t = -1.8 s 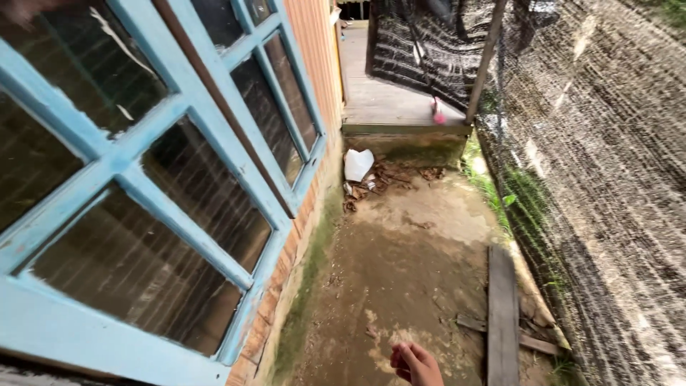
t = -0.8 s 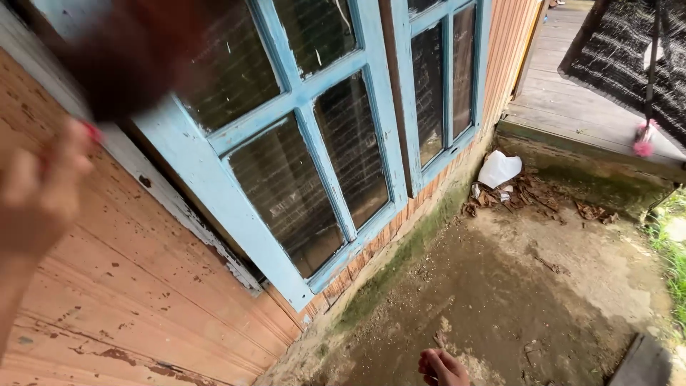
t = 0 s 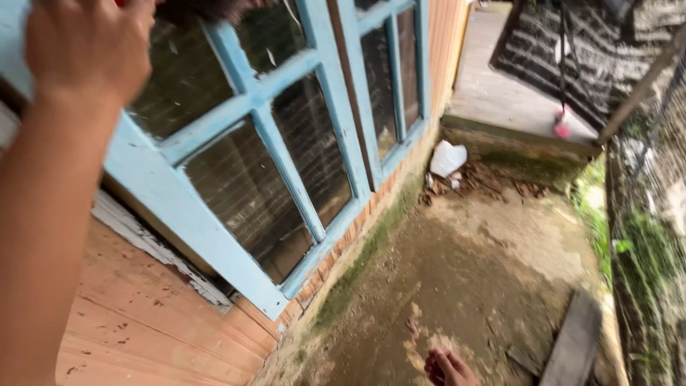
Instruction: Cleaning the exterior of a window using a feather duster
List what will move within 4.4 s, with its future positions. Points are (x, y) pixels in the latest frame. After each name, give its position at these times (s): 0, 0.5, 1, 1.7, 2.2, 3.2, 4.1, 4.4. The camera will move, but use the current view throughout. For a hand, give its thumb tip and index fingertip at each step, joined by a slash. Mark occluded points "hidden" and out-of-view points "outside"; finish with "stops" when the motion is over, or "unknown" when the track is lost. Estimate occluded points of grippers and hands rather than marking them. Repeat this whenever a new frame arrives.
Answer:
brown feather duster with red handle: (238, 173) (300, 215) (272, 281) (381, 258) (372, 288) (395, 239) (368, 265) (316, 235)
right hand: (438, 348)/(428, 354) (450, 355)/(441, 359) (426, 349)/(421, 355) (388, 339)/(387, 330) (420, 309)/(429, 306) (407, 282)/(414, 294) (388, 333)/(383, 328) (408, 338)/(403, 335)

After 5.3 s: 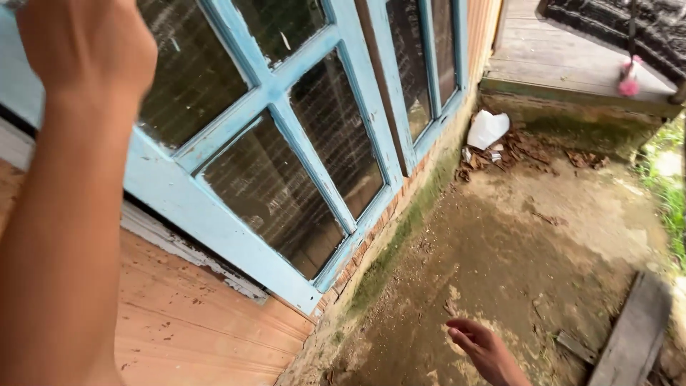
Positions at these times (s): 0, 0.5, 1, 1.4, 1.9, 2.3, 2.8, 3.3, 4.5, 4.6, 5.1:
brown feather duster with red handle: hidden hidden (58, 117) (209, 209) (319, 228) (431, 306) (500, 311) (465, 214) (478, 163) (496, 144) (493, 125)
right hand: (451, 333)/(444, 324) (455, 330)/(449, 327) (406, 319)/(402, 317) (428, 343)/(423, 346) (475, 371)/(468, 365) outside (524, 362)/(512, 364) (500, 267)/(500, 260) (521, 173)/(524, 171) (527, 168)/(530, 164) (535, 140)/(535, 137)

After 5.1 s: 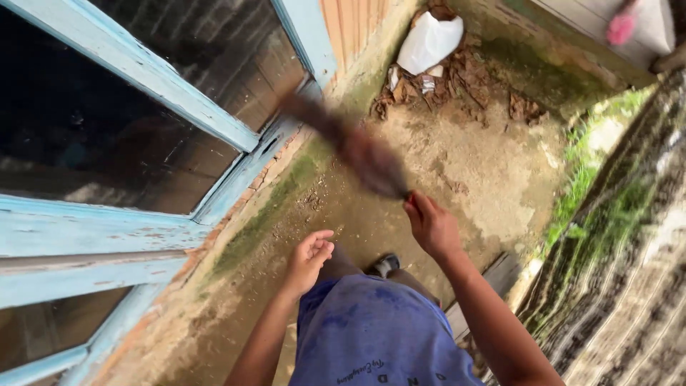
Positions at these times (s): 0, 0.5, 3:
brown feather duster with red handle: (362, 153) (344, 107) (215, 153)
left hand: (331, 245)/(332, 234) (324, 131)/(298, 108) unknown
right hand: (406, 202)/(411, 191) (419, 121)/(419, 105) (310, 110)/(301, 111)

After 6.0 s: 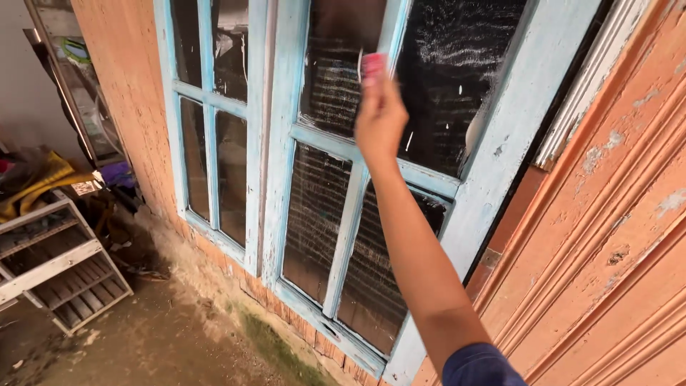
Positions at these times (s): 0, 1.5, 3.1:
brown feather duster with red handle: (371, 59) (451, 240) (294, 280)
right hand: (371, 80)/(380, 60) (453, 332)/(439, 323) (334, 321)/(329, 327)

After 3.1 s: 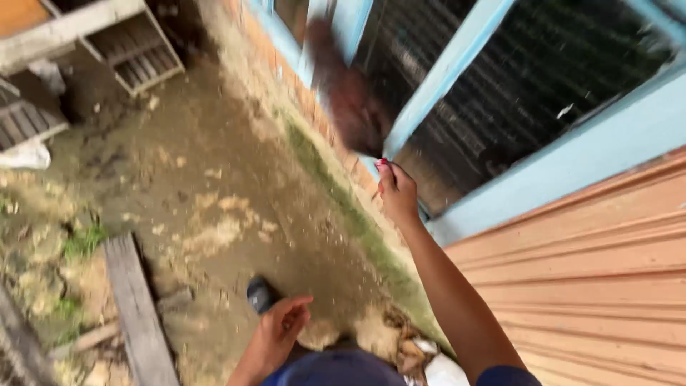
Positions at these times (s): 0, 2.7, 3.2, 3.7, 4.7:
brown feather duster with red handle: (354, 107) outside (499, 147) (421, 210) (301, 62)
right hand: (386, 166)/(377, 169) (614, 17)/outside (501, 241)/(495, 228) (443, 268)/(435, 274) (317, 110)/(325, 119)

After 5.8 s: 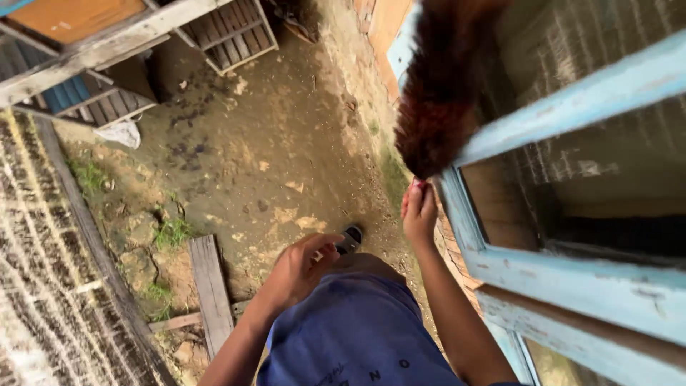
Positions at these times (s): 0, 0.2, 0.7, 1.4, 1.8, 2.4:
brown feather duster with red handle: (439, 107) (416, 101) (498, 123) (409, 118) (365, 91) (421, 35)
left hand: (334, 255)/(342, 239) (334, 222)/(345, 208) (328, 110)/(339, 108) (315, 107)/(333, 100) (293, 66)/(302, 61) outside
right hand: (416, 186)/(407, 194) (411, 185)/(410, 188) (393, 144)/(384, 154) (336, 99)/(340, 100) (283, 132)/(295, 133) (332, 59)/(334, 64)

